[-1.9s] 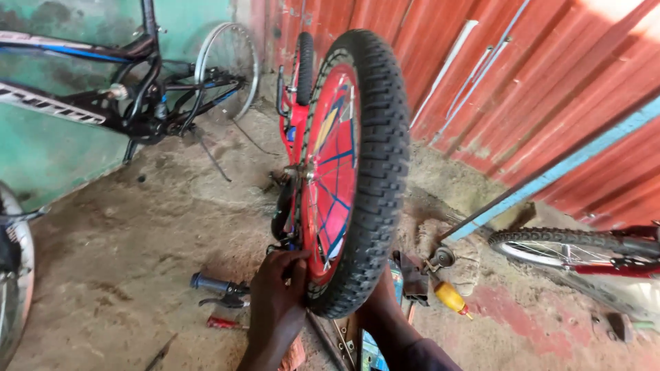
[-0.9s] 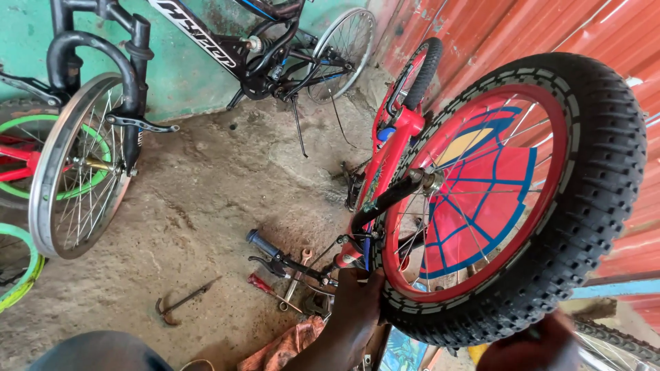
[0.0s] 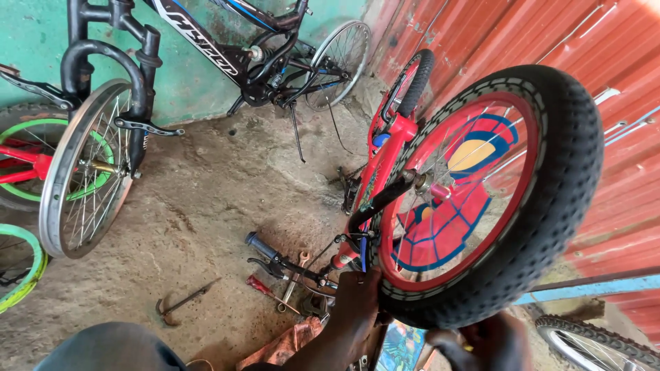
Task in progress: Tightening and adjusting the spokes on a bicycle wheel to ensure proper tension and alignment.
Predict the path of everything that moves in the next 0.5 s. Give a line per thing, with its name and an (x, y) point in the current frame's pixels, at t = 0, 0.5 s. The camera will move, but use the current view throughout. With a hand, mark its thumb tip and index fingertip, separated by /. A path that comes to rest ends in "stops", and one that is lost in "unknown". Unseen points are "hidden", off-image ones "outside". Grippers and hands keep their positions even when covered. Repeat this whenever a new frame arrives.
left hand: (378, 266)/(386, 289) (376, 270)/(366, 267)
right hand: (430, 337)/(447, 302) (453, 323)/(467, 299)

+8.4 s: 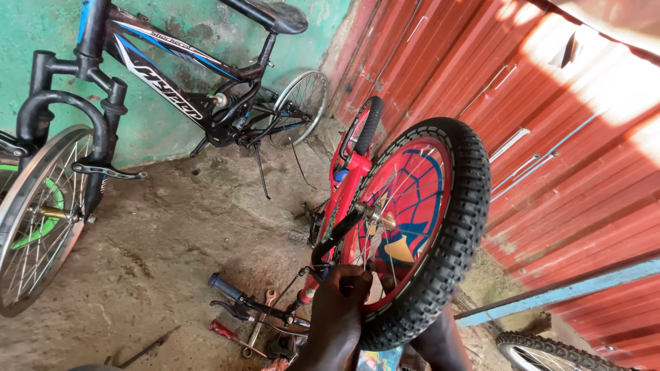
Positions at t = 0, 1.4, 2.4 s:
red Spider-Man bicycle wheel with black tire: (415, 230) (409, 232) (419, 244)
left hand: (367, 279)/(367, 278) (368, 281)/(366, 280) (352, 301)/(355, 285)
right hand: (393, 358)/(388, 351) (399, 300)/(394, 307) (404, 309)/(400, 292)

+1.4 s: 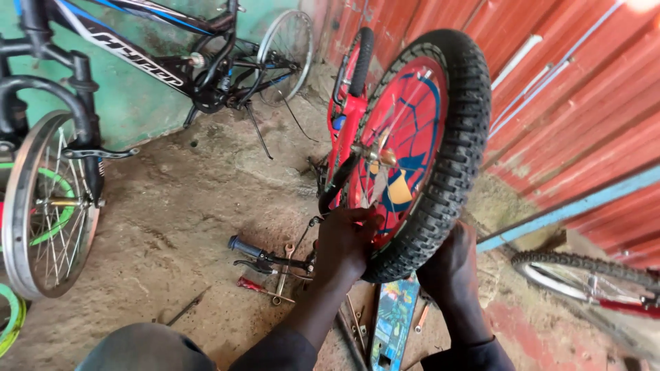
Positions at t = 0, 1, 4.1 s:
red Spider-Man bicycle wheel with black tire: (415, 157) (426, 167) (415, 157)
left hand: (379, 214)/(377, 213) (365, 235)/(365, 219) (361, 262)/(370, 251)
right hand: (411, 225)/(407, 233) (418, 234)/(412, 219) (394, 260)/(370, 240)

